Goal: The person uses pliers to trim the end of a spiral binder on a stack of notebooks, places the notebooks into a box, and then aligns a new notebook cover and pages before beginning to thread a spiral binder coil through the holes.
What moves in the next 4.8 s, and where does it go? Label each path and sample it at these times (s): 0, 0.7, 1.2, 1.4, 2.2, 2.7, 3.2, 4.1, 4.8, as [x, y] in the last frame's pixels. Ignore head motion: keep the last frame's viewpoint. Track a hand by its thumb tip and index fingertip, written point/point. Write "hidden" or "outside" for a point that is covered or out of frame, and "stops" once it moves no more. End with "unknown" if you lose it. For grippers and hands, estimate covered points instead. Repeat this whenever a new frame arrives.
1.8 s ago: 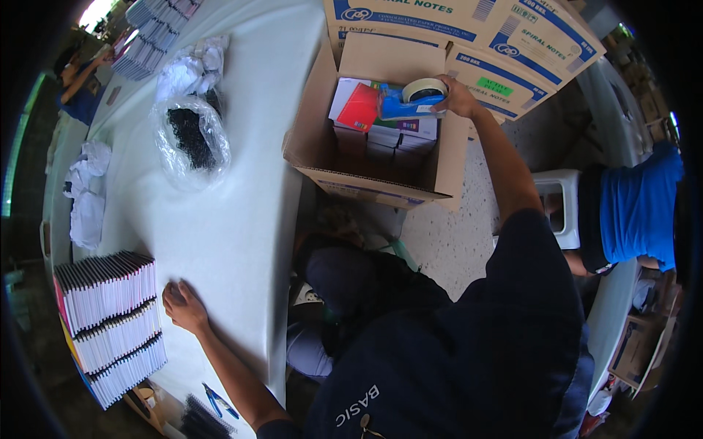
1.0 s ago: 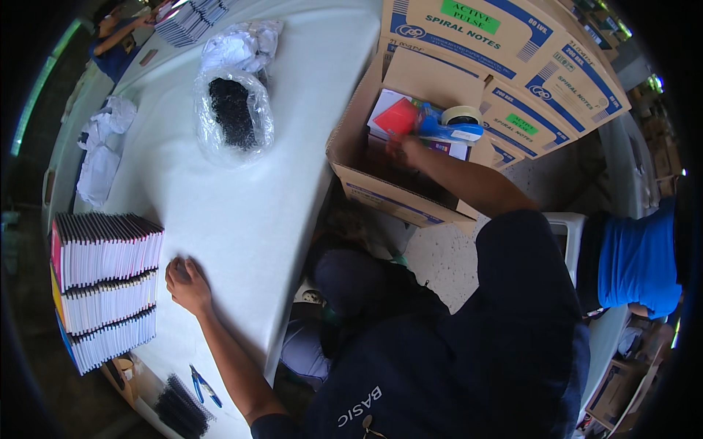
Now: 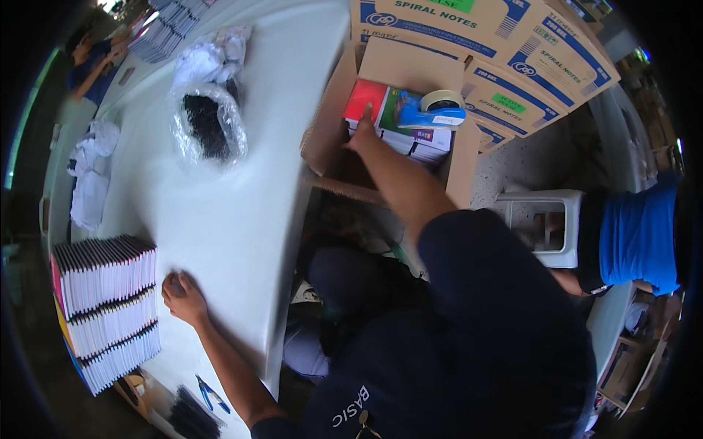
right hand: [370, 101]/[362, 125] [365, 121]/[366, 124] [378, 122]/[367, 121] [379, 125]/[368, 126] [363, 135]/[366, 132] [364, 131]/[365, 128] [373, 122]/[364, 123] [371, 109]/[382, 139] [370, 106]/[385, 131]

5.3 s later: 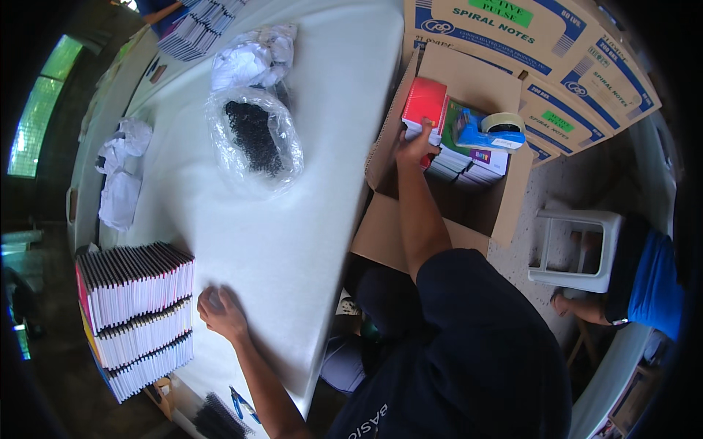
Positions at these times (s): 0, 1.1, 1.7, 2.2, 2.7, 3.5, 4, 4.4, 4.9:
stack of unbound red notebooks: [424, 108] [434, 138] [354, 234] [195, 357] [183, 352] stops
red notebook: hidden hidden hidden hidden hidden [165, 374] [273, 362] [295, 368] [280, 376]
left hand: [220, 290]/[209, 290] [219, 283]/[208, 283] [210, 293]/[203, 288] [202, 387]/[196, 381] [212, 379]/[195, 393] [191, 387]/[183, 376] [254, 372]/[232, 365] [268, 368]/[247, 360] [259, 376]/[250, 373]
right hand: [424, 116]/[434, 136] [450, 164]/[447, 153] [448, 241]/[374, 212] [192, 338]/[197, 331] [162, 334]/[177, 324] [240, 369]/[207, 374] [256, 349]/[253, 350] [253, 343]/[245, 335] [274, 365]/[265, 359]

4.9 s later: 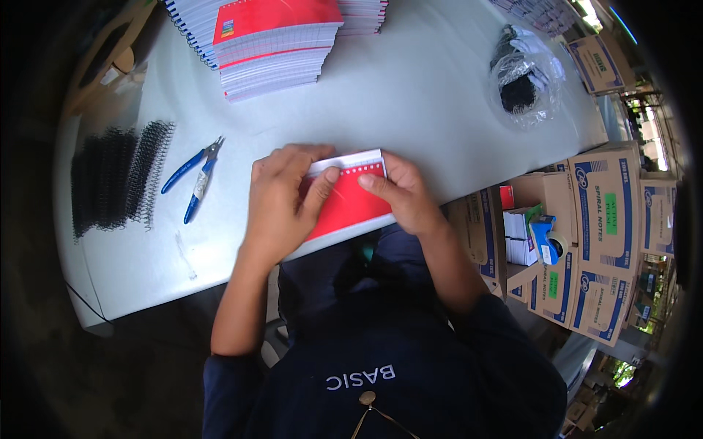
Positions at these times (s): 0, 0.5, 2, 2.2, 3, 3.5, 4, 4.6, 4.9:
red notebook: [346, 195] [346, 234] [330, 209] [335, 218] [314, 168] [318, 166] [329, 165] [302, 167] [326, 182]
white punched cover sheet: hidden [229, 158] [296, 132] stops
left hand: [323, 167]/[323, 152] [215, 193]/[212, 166] [260, 189]/[267, 184] [269, 186]/[267, 173] [290, 171]/[255, 155] [293, 178]/[299, 175] [330, 203]/[321, 168] [278, 169]/[245, 150] [306, 232]/[314, 233]
right hand: [360, 178]/[345, 162] [367, 226]/[358, 217] [363, 204]/[355, 171] [366, 204]/[358, 183] [356, 146]/[335, 134] [363, 147]/[337, 135] [358, 155]/[342, 123] [346, 170]/[337, 141] [346, 172]/[338, 142]

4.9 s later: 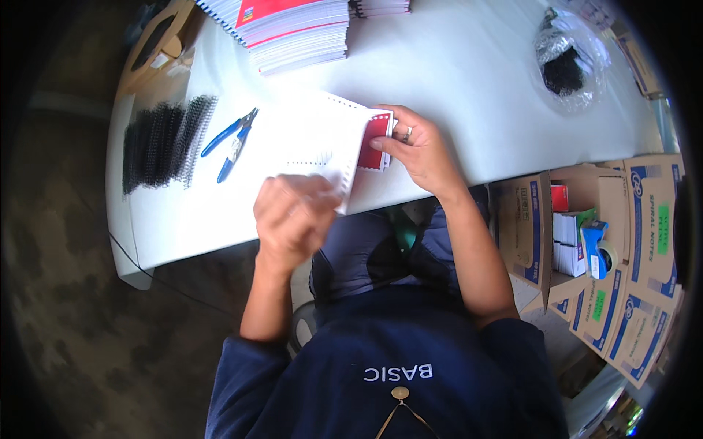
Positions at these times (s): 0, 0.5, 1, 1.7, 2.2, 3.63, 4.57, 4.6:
red notebook: [349, 148] [379, 146] [349, 108] [312, 104] [364, 168] [354, 134] [356, 154] [356, 156]
white punched cover sheet: [313, 126] [313, 126] [313, 126] [366, 72] [371, 129] hidden hidden hidden
black spiral coil: hidden hidden hidden hidden hidden [211, 125] [274, 141] [276, 141]
left hand: [324, 195]/[328, 194] [330, 173]/[321, 171] [313, 143]/[319, 149] [318, 133]/[322, 129] [322, 169]/[336, 150] [212, 130]/[205, 132] [284, 142]/[279, 136] [287, 145]/[280, 130]
right hand: [374, 142]/[368, 113] [390, 130]/[389, 111] [387, 142]/[394, 113] [384, 112]/[368, 111] [386, 110]/[368, 99] [367, 135]/[353, 117] [369, 154]/[353, 137] [369, 156]/[353, 138]

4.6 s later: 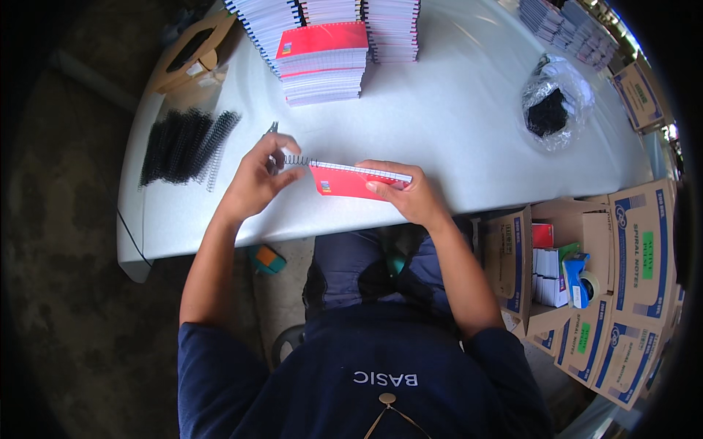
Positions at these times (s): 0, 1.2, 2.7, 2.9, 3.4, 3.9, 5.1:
red notebook: [358, 180] [340, 227] [341, 194] [346, 192] [343, 194] [380, 153] [380, 153]
black spiral coil: [292, 161] [271, 193] [317, 187] [320, 187] [322, 190] [358, 172] [358, 172]
red notebook: hidden hidden hidden hidden hidden [331, 38] [351, 190]
left hand: [303, 164]/[299, 152] [348, 262]/[323, 203] [359, 204]/[364, 187] [361, 203]/[366, 185] [365, 208]/[367, 191] [324, 71]/[335, 49] [240, 136]/[229, 141]
right hand: [368, 182]/[357, 166] [347, 225]/[328, 209] [345, 202]/[341, 195] [342, 201]/[340, 195] [345, 206]/[342, 199] [422, 150]/[402, 127] [364, 197]/[350, 180]

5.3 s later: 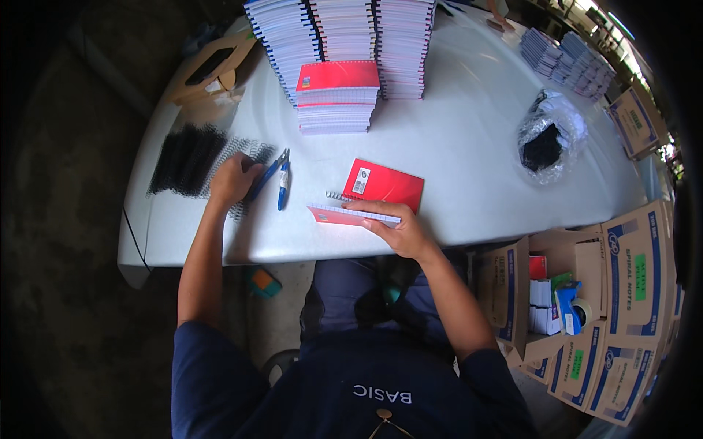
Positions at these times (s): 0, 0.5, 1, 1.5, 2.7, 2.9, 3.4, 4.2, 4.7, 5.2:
red notebook: [353, 216] [356, 209] [357, 208] [357, 208] [350, 219] [346, 223] [339, 244] [349, 252] [341, 223] [353, 227]
black spiral coil: hidden [241, 171] [285, 190] [289, 195] [278, 198] [279, 202] [280, 213] [307, 224] [343, 216] [347, 216]
left hand: [257, 161]/[245, 161] [257, 163]/[247, 162] [290, 186]/[292, 200] [306, 198]/[302, 195] [304, 213]/[304, 193] [307, 215]/[306, 192] [336, 260]/[291, 202] [362, 277]/[338, 213] [374, 287]/[376, 242] [375, 241]/[385, 227]
right hand: [365, 222]/[352, 205] [367, 217]/[355, 199] [368, 215]/[358, 196] [367, 219]/[358, 201] [361, 228]/[350, 209] [361, 231]/[348, 212] [355, 246]/[340, 228] [351, 249]/[343, 228] [359, 237]/[357, 212] [355, 232]/[360, 207]

